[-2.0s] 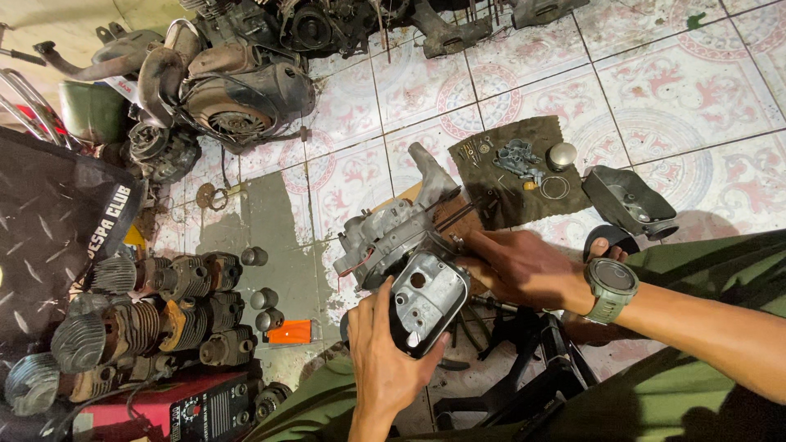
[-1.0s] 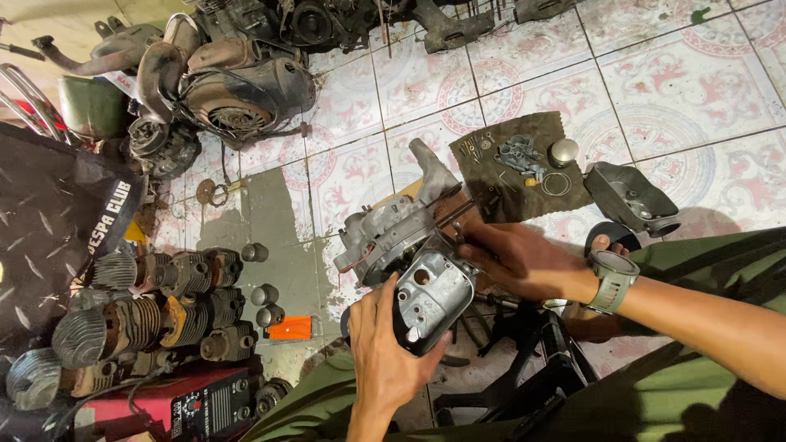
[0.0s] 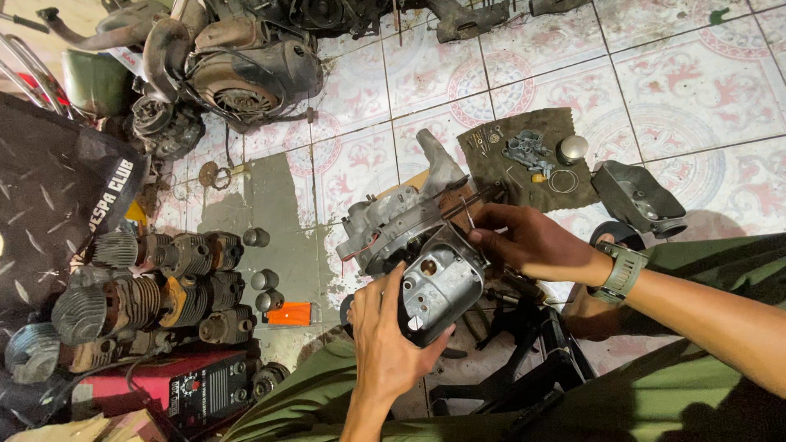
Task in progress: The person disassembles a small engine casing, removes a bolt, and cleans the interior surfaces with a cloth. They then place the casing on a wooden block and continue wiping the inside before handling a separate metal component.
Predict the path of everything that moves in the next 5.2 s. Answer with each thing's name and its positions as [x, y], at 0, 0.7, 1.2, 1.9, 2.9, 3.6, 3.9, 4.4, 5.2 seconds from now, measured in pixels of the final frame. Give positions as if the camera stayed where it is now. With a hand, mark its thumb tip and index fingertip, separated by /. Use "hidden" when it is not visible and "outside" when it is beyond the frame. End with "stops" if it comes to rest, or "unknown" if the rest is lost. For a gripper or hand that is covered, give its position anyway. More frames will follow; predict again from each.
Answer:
grey metal carburetor box housing: [438, 286] [429, 287] [403, 278] [434, 286] [418, 287] [419, 283] [413, 280] [419, 282] [433, 285]
small steel wrench: [470, 219] [471, 235] [475, 255] [478, 246] [463, 239] [464, 239] [459, 238] [473, 254] [481, 212]
left hand: [453, 324]/[402, 264] [446, 324]/[392, 264] [426, 311]/[363, 261] [453, 324]/[396, 264] [433, 323]/[390, 266] [437, 318]/[392, 264] [434, 312]/[379, 265] [442, 318]/[382, 265] [449, 326]/[393, 265]
right hand: [470, 235]/[467, 243] [485, 241]/[463, 231] [466, 256]/[461, 247] [467, 247]/[469, 247] [472, 255]/[458, 236] [469, 261]/[465, 245] [472, 255]/[461, 240] [472, 268]/[474, 253] [476, 224]/[469, 217]

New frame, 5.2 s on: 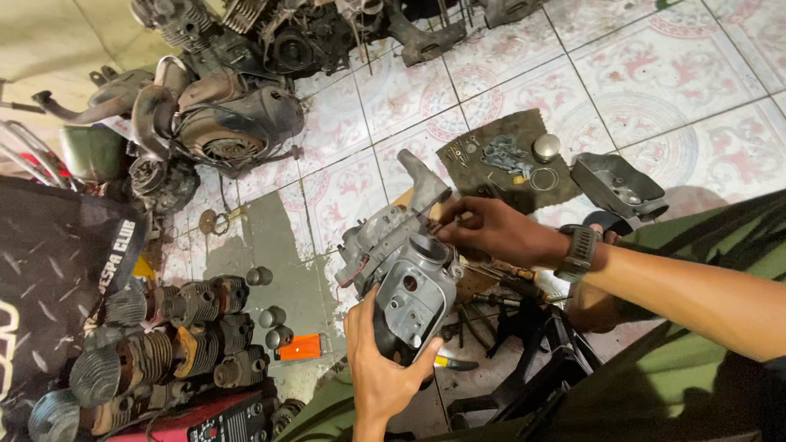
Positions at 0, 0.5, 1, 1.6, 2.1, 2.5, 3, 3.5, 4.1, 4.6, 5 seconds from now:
grey metal carburetor box housing: [414, 301] [374, 289] [427, 305] [378, 291] [424, 304] [387, 293] [382, 291] [407, 307] [417, 301] [420, 298] [426, 298]
small steel wrench: [450, 225] [423, 245] [443, 246] [424, 254] [433, 227] [437, 246] [430, 249] [448, 265] [457, 270] [455, 254] [453, 242]
left hand: [434, 339]/[374, 287] [402, 321]/[338, 288] [448, 342]/[392, 288] [408, 321]/[339, 289] [445, 342]/[387, 287] [414, 331]/[351, 292] [409, 326]/[342, 288] [427, 340]/[381, 290] [445, 337]/[387, 288] stops
right hand: [446, 236]/[440, 230] [446, 250]/[428, 242] [437, 239]/[420, 219] [442, 263]/[435, 251] [438, 238]/[428, 224] [444, 231]/[442, 239] [442, 258]/[433, 248] [447, 277]/[433, 267] [454, 276]/[453, 272] [454, 265]/[460, 268] [448, 251]/[456, 252]

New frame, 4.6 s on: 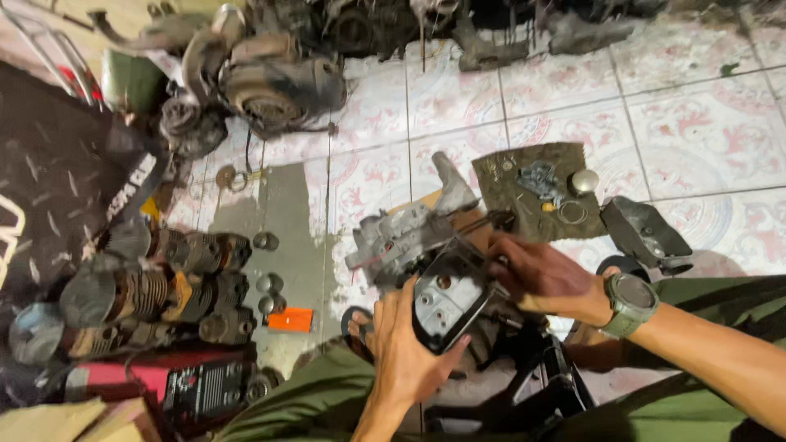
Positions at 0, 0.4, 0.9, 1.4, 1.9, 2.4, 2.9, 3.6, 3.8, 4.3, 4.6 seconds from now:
grey metal carburetor box housing: [451, 296] [455, 297] [440, 291] [431, 299] [433, 296] [430, 284] [432, 281] [430, 280] [430, 284] [461, 304] [461, 297]
small steel wrench: [496, 260] [495, 248] [508, 238] [499, 231] [492, 239] [494, 259] [497, 278] [482, 252] [492, 222] hidden hidden
left hand: [469, 332]/[414, 274] [465, 336]/[417, 277] [455, 331]/[403, 275] [435, 322]/[412, 277] [447, 321]/[409, 276] [450, 323]/[395, 274] [456, 320]/[398, 271] [455, 318]/[394, 271] [446, 321]/[392, 268] [461, 351]/[429, 285] [462, 334]/[429, 274]
right hand: [494, 271]/[498, 275] [489, 256]/[495, 258] [504, 237]/[501, 248] [515, 227]/[499, 222] [504, 238]/[492, 237] [479, 265]/[475, 257] [482, 263]/[496, 271] [490, 257]/[492, 261] [500, 233]/[492, 237] [533, 274]/[534, 273] [531, 288]/[526, 281]

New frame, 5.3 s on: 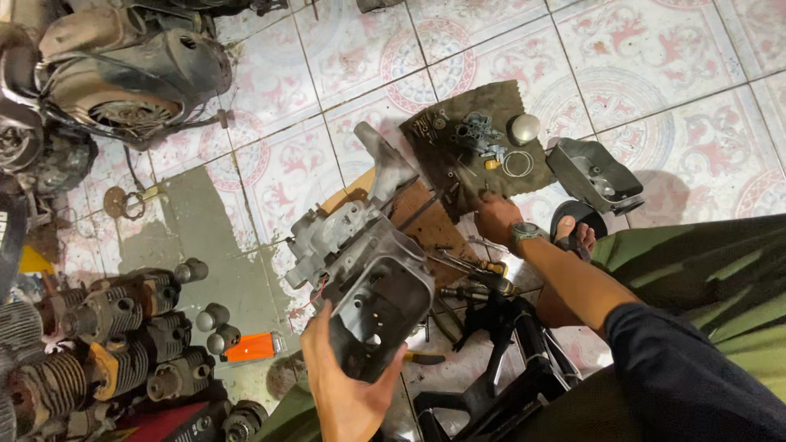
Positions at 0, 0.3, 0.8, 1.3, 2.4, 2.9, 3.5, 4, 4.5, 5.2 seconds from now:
grey metal carburetor box housing: [378, 307] [377, 298] [400, 240] [421, 213] [341, 339] [348, 367] [358, 348] [346, 343] [310, 262] [334, 221]
left hand: [400, 348]/[325, 300] [397, 335]/[320, 290] [416, 278]/[339, 227] [433, 245]/[371, 194] [376, 357]/[289, 307] [376, 409]/[282, 339] [384, 390]/[289, 332] [369, 381]/[267, 324] [321, 306]/[232, 262] [297, 255]/[296, 236]
right hand: [479, 213]/[471, 203] [486, 221]/[475, 201] [505, 122]/[506, 118] [504, 107]/[504, 108] [352, 346]/[343, 343] [355, 351]/[351, 347] [364, 341]/[370, 339] [358, 309]/[327, 289] [348, 235]/[303, 206] [371, 226]/[327, 190]

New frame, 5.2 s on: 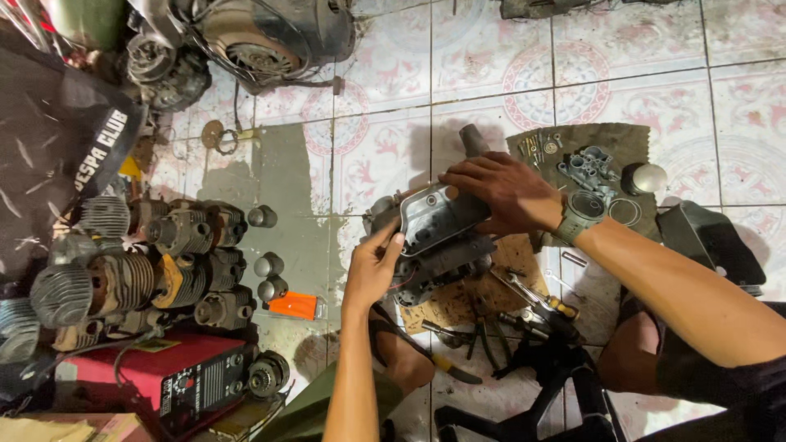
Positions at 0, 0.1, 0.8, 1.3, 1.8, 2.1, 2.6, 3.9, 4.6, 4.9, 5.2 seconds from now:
yellow and black screwdriver: [556, 304] [556, 304] [556, 304] [556, 304] [556, 304] [556, 304] [557, 310] [474, 203] [457, 201] stops
left hand: [398, 236]/[399, 217] [402, 238]/[405, 219] [406, 237]/[409, 217] [408, 235]/[412, 218] [411, 236]/[416, 221] stops
right hand: [475, 231]/[446, 183] [474, 233]/[446, 187] [491, 233]/[454, 187] [493, 230]/[457, 184] [490, 231]/[450, 187] [502, 218]/[485, 169] [542, 277]/[549, 274] [477, 216]/[464, 193] [459, 216]/[452, 206] stops

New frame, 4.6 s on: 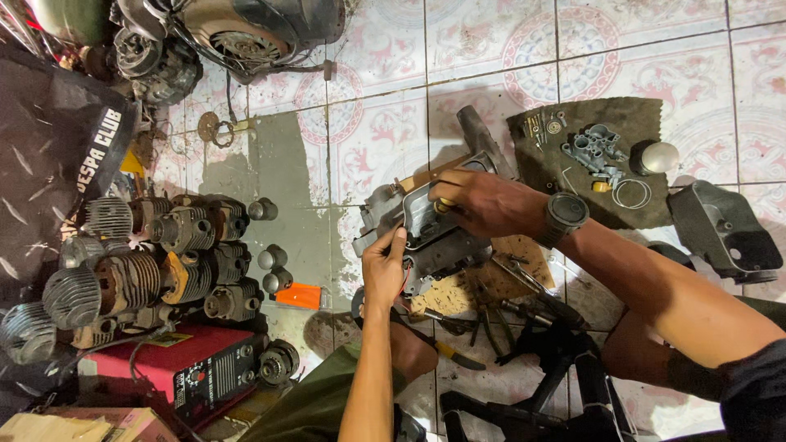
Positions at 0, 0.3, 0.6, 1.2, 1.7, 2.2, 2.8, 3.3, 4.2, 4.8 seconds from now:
yellow and black screwdriver: [443, 204] [444, 206] [443, 206] [428, 215] stops
right hand: [449, 216]/[441, 206] [449, 217]/[442, 209] [445, 216]/[444, 210] [432, 229]/[429, 219] [449, 225]/[435, 216] [455, 221]/[432, 219] stops

